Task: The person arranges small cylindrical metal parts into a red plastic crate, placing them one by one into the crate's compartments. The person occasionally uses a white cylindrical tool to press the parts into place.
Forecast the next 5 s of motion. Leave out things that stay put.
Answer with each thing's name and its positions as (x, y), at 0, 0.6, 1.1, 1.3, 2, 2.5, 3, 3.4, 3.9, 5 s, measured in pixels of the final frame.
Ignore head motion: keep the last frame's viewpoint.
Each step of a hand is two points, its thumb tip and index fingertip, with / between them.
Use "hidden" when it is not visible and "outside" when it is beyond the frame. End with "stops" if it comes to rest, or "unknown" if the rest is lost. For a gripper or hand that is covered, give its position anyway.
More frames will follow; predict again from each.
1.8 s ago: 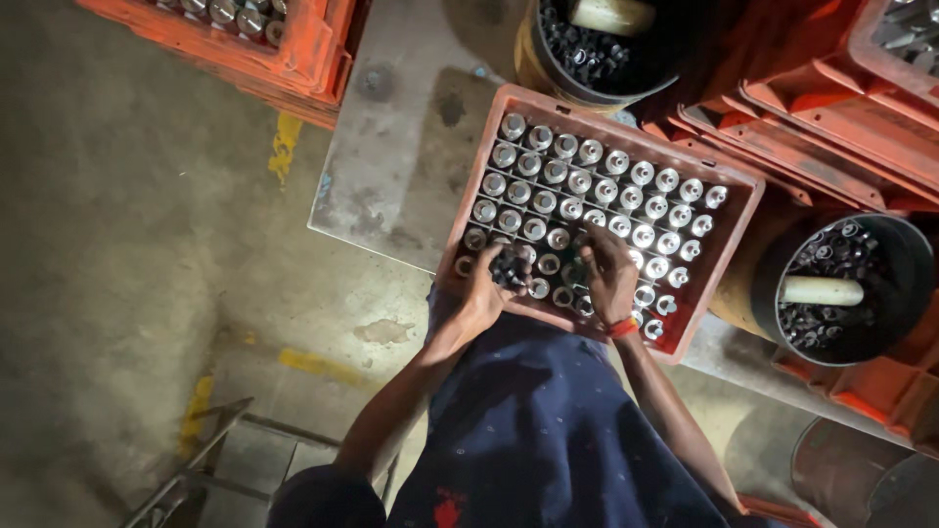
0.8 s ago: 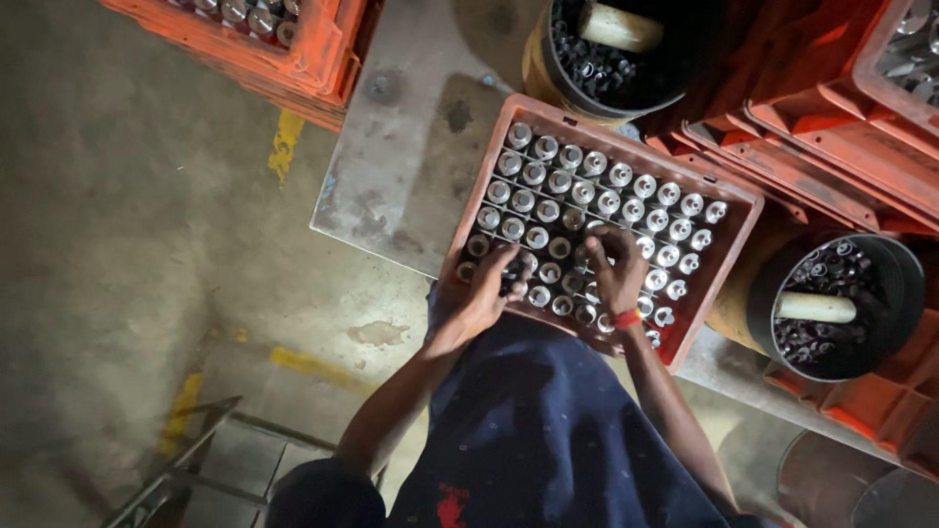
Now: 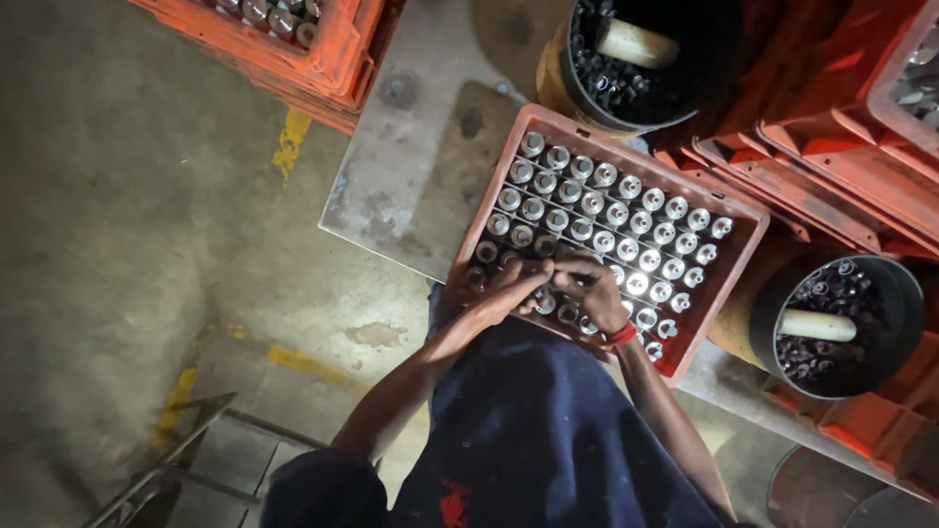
handful of small black caps: (527, 295) (524, 272) (531, 293) (519, 279) (530, 285) (526, 288) (553, 297) (534, 299) (540, 295) (548, 289)
left hand: (550, 264)/(552, 281) (532, 245)/(538, 252) (543, 264)/(555, 259) (521, 252)/(544, 255) (536, 264)/(550, 257) (524, 262)/(538, 275) (557, 263)/(558, 298) (541, 274)/(550, 292) (546, 271)/(562, 266) (551, 261)/(565, 264)
right hand: (561, 269)/(558, 258) (593, 216)/(585, 202) (555, 268)/(550, 258) (592, 219)/(598, 212) (583, 237)/(589, 218) (599, 281)/(601, 265) (577, 287)/(580, 272) (602, 257)/(607, 248) (587, 264)/(592, 250) (580, 263)/(576, 253)

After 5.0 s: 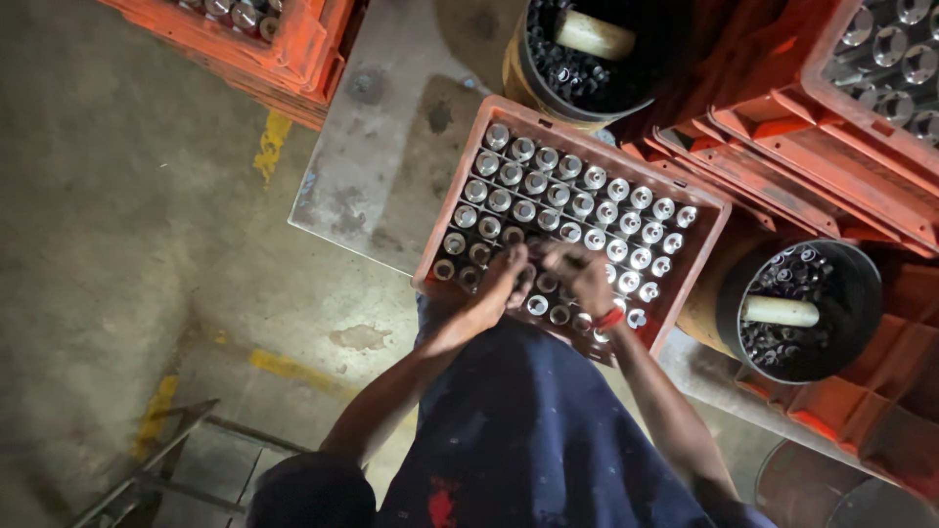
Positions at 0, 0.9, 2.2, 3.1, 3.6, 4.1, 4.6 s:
handful of small black caps: (521, 282) (529, 316) (512, 267) (515, 291) (516, 274) (514, 274) (506, 271)
left hand: (523, 254)/(537, 257) (539, 281)/(547, 290) (492, 231)/(538, 232) (494, 238)/(554, 259) (486, 221)/(551, 235) (478, 226)/(543, 228) (471, 231)/(536, 235)
right hand: (551, 255)/(547, 246) (551, 294)/(543, 285) (588, 249)/(587, 234) (606, 249)/(609, 237) (606, 226)/(598, 214) (537, 280)/(549, 265) (616, 220)/(623, 207)

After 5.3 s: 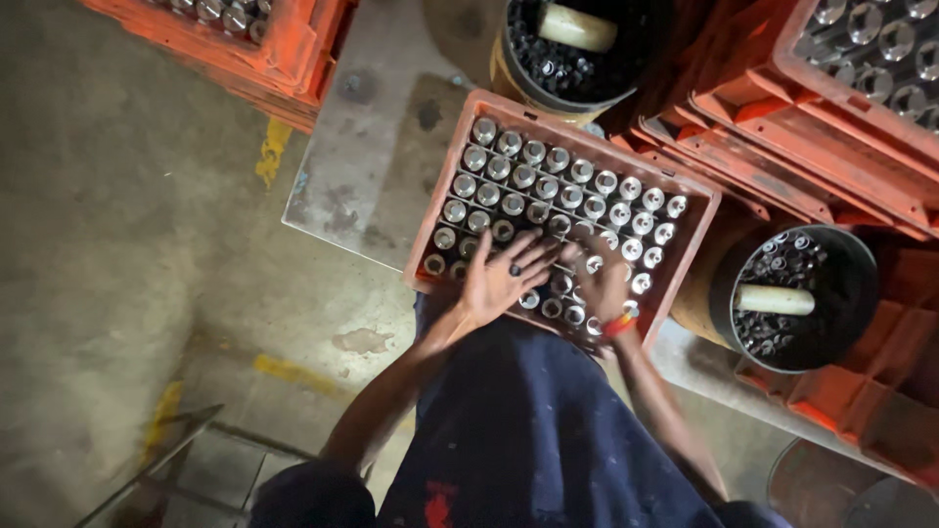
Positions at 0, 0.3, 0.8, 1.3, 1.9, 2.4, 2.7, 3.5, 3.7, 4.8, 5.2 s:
handful of small black caps: hidden hidden hidden hidden hidden hidden (545, 48) (510, 312) (520, 291) (539, 290) (540, 285)
left hand: (484, 232)/(537, 238) (512, 254)/(555, 263) (497, 227)/(536, 236) (575, 58)/(574, 48) (571, 82)/(563, 66) (582, 44)/(571, 47) (576, 7)/(568, 25) (533, 290)/(530, 307) (528, 274)/(531, 294) (541, 263)/(556, 273) (550, 257)/(555, 268)
right hand: (567, 251)/(572, 230) (585, 278)/(585, 269) (593, 270)/(588, 258) (624, 272)/(624, 269) (601, 282)/(600, 274) (596, 285)/(597, 278) (599, 283)/(602, 277) (528, 309)/(532, 290) (560, 297)/(568, 287) (631, 270)/(632, 259) (626, 255)/(623, 239)

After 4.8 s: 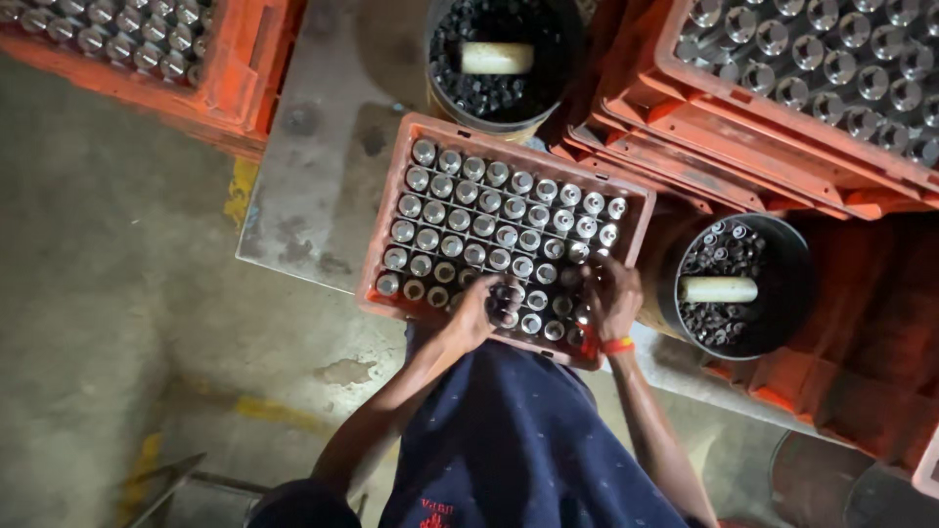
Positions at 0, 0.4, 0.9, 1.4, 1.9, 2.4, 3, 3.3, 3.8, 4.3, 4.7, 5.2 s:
handful of small black caps: (499, 302) (499, 298) (520, 339) (495, 317) (527, 329) (501, 311) (520, 326) (502, 325) (511, 331) (482, 297) (490, 293) (480, 289)
left hand: (498, 276)/(514, 284) (505, 269)/(512, 279) (535, 314)/(531, 323) (497, 293)/(503, 301) (532, 300)/(540, 297) (507, 284)/(513, 293) (528, 303)/(541, 301) (508, 299)/(516, 305) (518, 304)/(533, 297) (482, 272)/(490, 281) (494, 263)/(506, 272) (479, 269)/(493, 269)
right hand: (585, 274)/(585, 263) (580, 260)/(575, 245) (529, 337)/(531, 325) (581, 289)/(578, 278) (544, 312)/(544, 300) (595, 267)/(589, 257) (572, 311)/(572, 302) (593, 297)/(590, 290) (530, 319)/(523, 312) (579, 237)/(584, 224) (569, 232)/(570, 215) (564, 241)/(571, 232)

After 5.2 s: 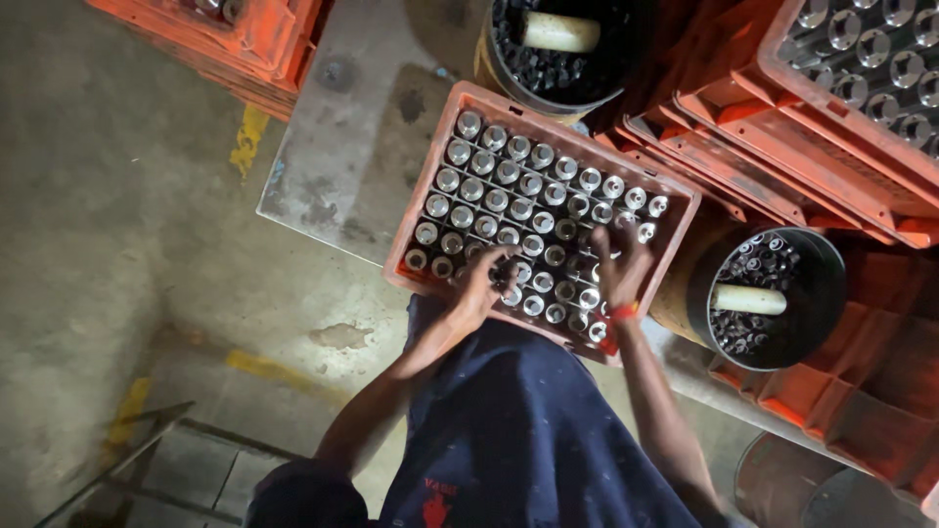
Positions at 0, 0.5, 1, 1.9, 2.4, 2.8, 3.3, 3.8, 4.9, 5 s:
handful of small black caps: hidden hidden hidden hidden hidden hidden hidden hidden (560, 199) (572, 259)
left hand: (504, 251)/(517, 253) (507, 242)/(516, 239) (506, 250)/(536, 250) (501, 247)/(549, 247) (483, 244)/(532, 247) (560, 185)/(563, 178) (555, 97)/(552, 91) (564, 65)/(561, 63) (576, 161)/(582, 162) (582, 231)/(587, 218)
right hand: (593, 232)/(601, 223) (620, 187)/(621, 172) (611, 232)/(616, 223) (541, 289)/(547, 272) (621, 230)/(620, 221) (613, 230)/(612, 216) (623, 276)/(633, 262) (619, 284)/(625, 273) (619, 278)/(620, 262) (611, 276)/(607, 258)

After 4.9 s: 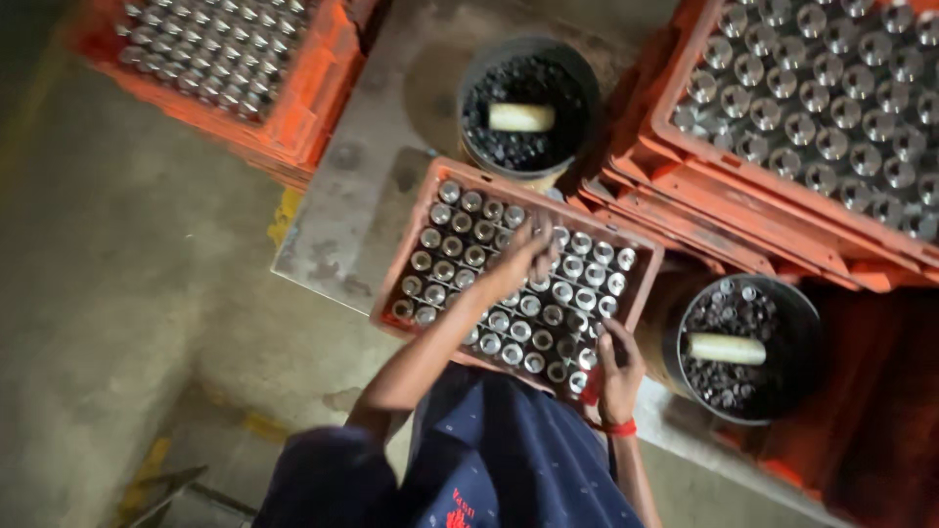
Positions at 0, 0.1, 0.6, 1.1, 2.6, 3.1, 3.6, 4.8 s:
white cylindrical tool: (726, 349) (726, 349) (726, 349) (726, 349) (726, 349) (726, 349) (727, 357) (635, 410)
handful of small black caps: (538, 260) (553, 315) (498, 339) (524, 334) (459, 311) (534, 129) hidden hidden
left hand: (548, 225)/(557, 226) (559, 288)/(565, 277) (500, 310)/(508, 317) (539, 329)/(547, 322) (473, 278)/(477, 289) (530, 90)/(547, 100) (425, 244)/(406, 232) (418, 231)/(398, 230)
right hand: (603, 335)/(604, 319) (594, 332)/(590, 315) (632, 307)/(624, 292) (577, 340)/(581, 316) (626, 291)/(639, 297) (635, 271)/(658, 283) (739, 366)/(773, 370) (614, 422)/(677, 412)

